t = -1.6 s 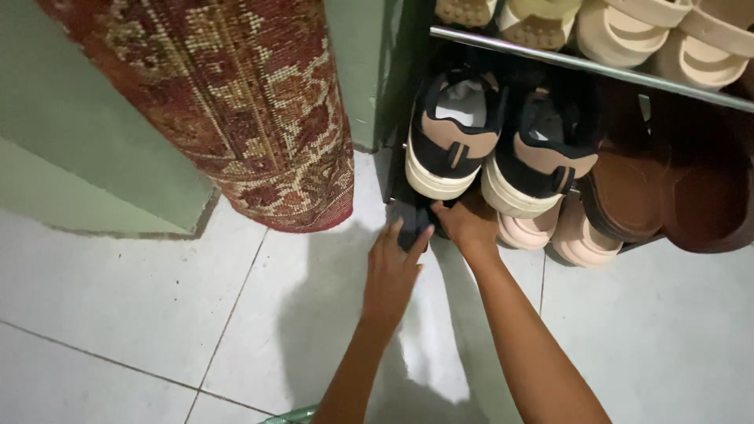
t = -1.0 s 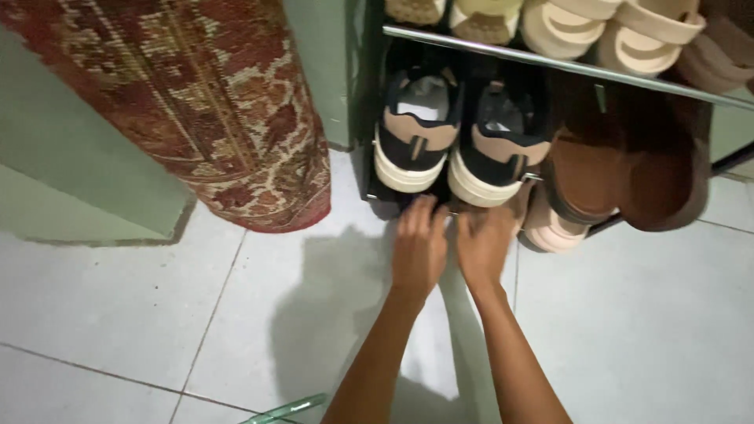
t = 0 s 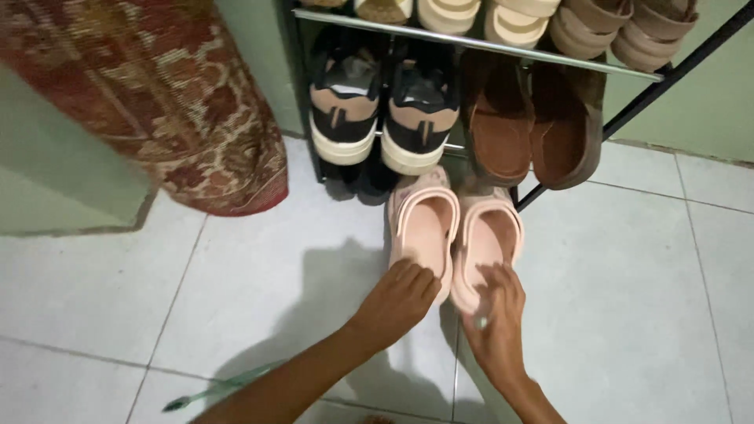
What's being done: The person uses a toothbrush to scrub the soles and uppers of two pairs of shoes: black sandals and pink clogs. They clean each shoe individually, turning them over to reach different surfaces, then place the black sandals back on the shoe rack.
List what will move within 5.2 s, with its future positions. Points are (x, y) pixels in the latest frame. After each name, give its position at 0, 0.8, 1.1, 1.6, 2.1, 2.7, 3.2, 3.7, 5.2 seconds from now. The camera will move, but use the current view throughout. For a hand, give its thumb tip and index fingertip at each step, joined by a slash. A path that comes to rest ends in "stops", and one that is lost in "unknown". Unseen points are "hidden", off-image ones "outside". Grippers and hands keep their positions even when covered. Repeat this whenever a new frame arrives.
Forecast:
pink clog with charms: (423, 232) (203, 320) (186, 306) (92, 381) (66, 371) (2, 370) outside (15, 420) outside
pink clog with charms: (487, 245) (158, 367) (30, 411) outside stops
green toothbrush: (224, 385) (224, 385) (224, 385) outside (195, 367) (142, 382) (72, 378) outside outside
left hand: (422, 297)/(431, 284) (232, 401)/(232, 374) (235, 370)/(234, 351) (63, 412)/(10, 402) (51, 374)/outside (59, 415)/(30, 391) outside outside outside
right hand: (465, 311)/(480, 275) (306, 361)/(296, 335) (276, 328)/(256, 311) (288, 404)/(281, 382) (268, 355)/(272, 344) (222, 365)/(226, 351) (182, 348)/(174, 325) (69, 386)/(26, 385) (96, 292)/(87, 274)

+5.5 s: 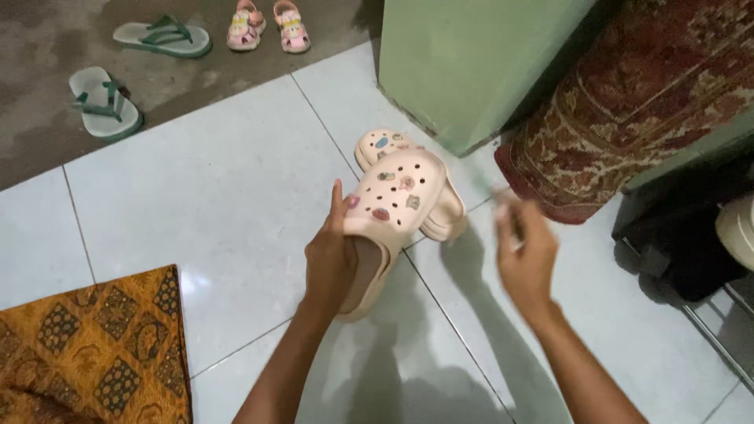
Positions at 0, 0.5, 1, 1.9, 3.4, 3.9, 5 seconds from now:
pink clog with charms: (384, 224) (393, 227) (380, 232) (385, 238) (381, 236) (383, 238) (390, 240)
green toothbrush: (500, 200) (471, 188) (449, 219) (428, 246) (450, 244) (467, 247) (448, 212)
left hand: (341, 236)/(335, 181) (355, 236)/(357, 200) (379, 250)/(359, 212) (350, 281)/(359, 246) (351, 272)/(357, 238) (352, 277)/(348, 241) (368, 278)/(327, 242)
right hand: (500, 214)/(500, 199) (495, 219)/(492, 200) (476, 235)/(466, 217) (467, 263)/(450, 245) (454, 269)/(457, 253) (476, 273)/(478, 261) (473, 241)/(469, 224)

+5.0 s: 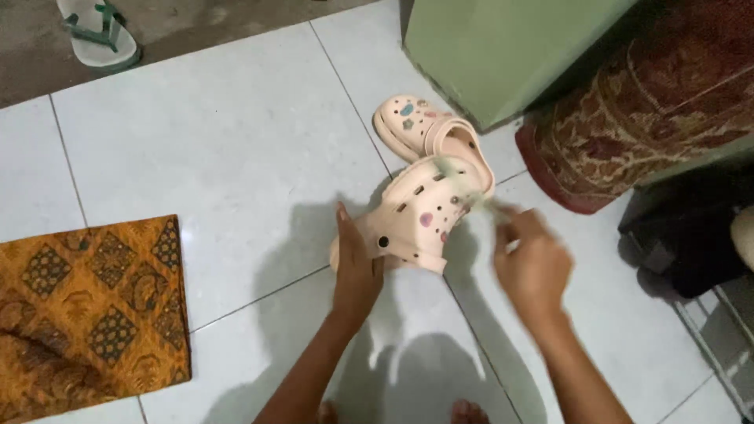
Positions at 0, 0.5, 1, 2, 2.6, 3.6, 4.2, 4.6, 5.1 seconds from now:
pink clog with charms: (409, 218) (411, 224) (407, 216) (415, 223) (388, 199) (352, 218) (351, 203) (335, 199) (339, 190)
green toothbrush: (477, 194) (472, 205) (506, 242) (478, 278) (522, 246) (489, 158) (439, 197) (464, 170) (477, 282)
left hand: (381, 255)/(343, 215) (381, 259)/(339, 216) (374, 245)/(371, 209) (420, 259)/(455, 163) (367, 190)/(351, 149) (344, 225)/(347, 199) (348, 207)/(351, 182) (333, 206)/(334, 178) (347, 183)/(350, 154)
right hand: (500, 227)/(498, 209) (506, 221)/(491, 203) (534, 284)/(527, 263) (494, 306)/(486, 293) (525, 282)/(524, 262) (492, 194)/(484, 168) (457, 213)/(456, 202) (475, 202)/(477, 193) (442, 191)/(440, 149)

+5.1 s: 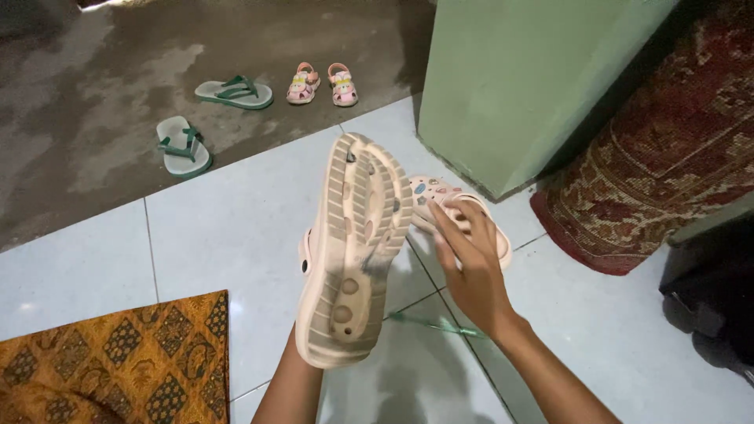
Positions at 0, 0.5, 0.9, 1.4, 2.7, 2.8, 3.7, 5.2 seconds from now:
pink clog with charms: (352, 249) (363, 242) (369, 257) (401, 271) (382, 266) (382, 266) (380, 276) (400, 281)
left hand: (358, 242)/(361, 217) (370, 235)/(373, 211) (386, 209)/(388, 184) (317, 242)/(314, 207) (355, 211)/(345, 193) (355, 209)/(344, 193) (349, 216)/(350, 198) (372, 209)/(372, 196)
right hand: (440, 246)/(434, 211) (426, 228)/(412, 200) (433, 223)/(426, 213) (436, 253)/(434, 223) (408, 248)/(406, 222) (408, 247)/(406, 221) (402, 124)/(442, 42) (412, 242)/(403, 220)

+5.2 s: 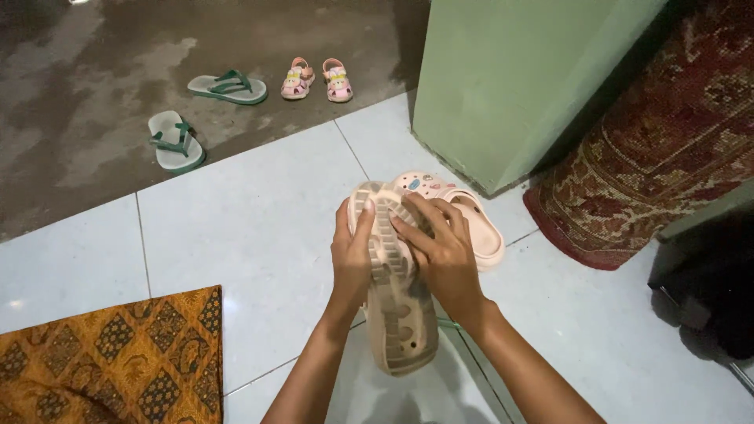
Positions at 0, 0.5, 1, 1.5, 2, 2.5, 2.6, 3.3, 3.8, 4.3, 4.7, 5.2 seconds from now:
pink clog with charms: (394, 278) (385, 282) (389, 289) (382, 289) (385, 296) (386, 288) (386, 290) (366, 285) (346, 241) (402, 260) (412, 264) (380, 273)
green toothbrush: (449, 324) (449, 324) (449, 324) (449, 324) (449, 324) (449, 324) (449, 324) (449, 324) (442, 307) (477, 298) (497, 268) (530, 273)
left hand: (366, 207)/(366, 193) (367, 214)/(367, 195) (350, 225)/(367, 208) (359, 225)/(356, 203) (367, 233)/(361, 212) (360, 223)/(355, 207) (355, 228)/(352, 211) (333, 208)/(325, 208) (302, 196)/(286, 184) (419, 299)/(426, 267) (415, 317)/(418, 278) (394, 281)/(356, 232)
right hand: (406, 239)/(397, 217) (401, 237)/(404, 226) (388, 146)/(407, 83) (374, 240)/(372, 224) (379, 251)/(384, 242) (397, 241)/(399, 224) (425, 241)/(442, 218) (440, 306)/(444, 279) (453, 321)/(453, 312) (475, 311)/(475, 297) (483, 304)/(484, 292) (493, 300)/(490, 321)

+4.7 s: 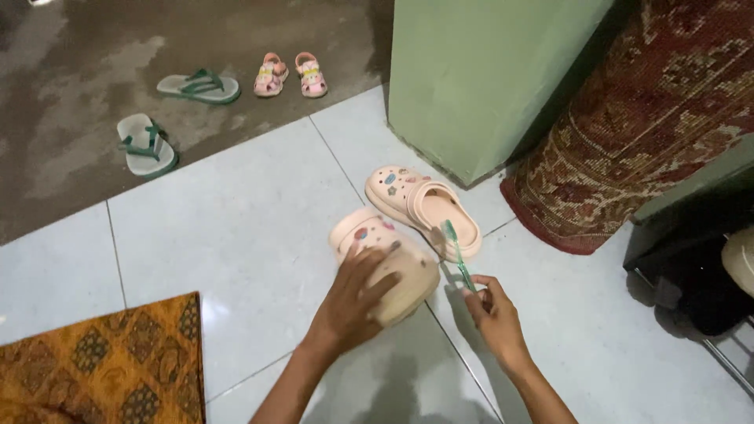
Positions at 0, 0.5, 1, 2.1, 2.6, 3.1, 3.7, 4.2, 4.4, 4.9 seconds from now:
pink clog with charms: (386, 261) (354, 272) (345, 296) (325, 272) stops
pink clog with charms: (424, 210) (424, 210) (417, 204) (405, 278) (399, 272) (400, 268) (400, 275) stops
green toothbrush: (461, 261) (489, 265) (444, 181) (467, 236) (467, 236) (456, 248) (457, 253) (448, 275) (452, 256) (482, 273)
left hand: (395, 314)/(394, 275) (371, 280)/(330, 233) (389, 240)/(348, 205) (426, 331)/(405, 287) (426, 307)/(397, 260) (417, 300)/(385, 254) (408, 295)/(377, 251) (406, 291)/(376, 247) (418, 307)/(392, 260) (428, 312)/(404, 263)
right hand: (464, 295)/(465, 284) (474, 291)/(472, 312) (421, 220)/(439, 205) (492, 257)/(487, 245) (499, 252)/(494, 244) (487, 262)/(480, 255) (475, 265)/(471, 260) (465, 296)/(464, 283) (474, 273)/(466, 262) (521, 292)/(513, 283)

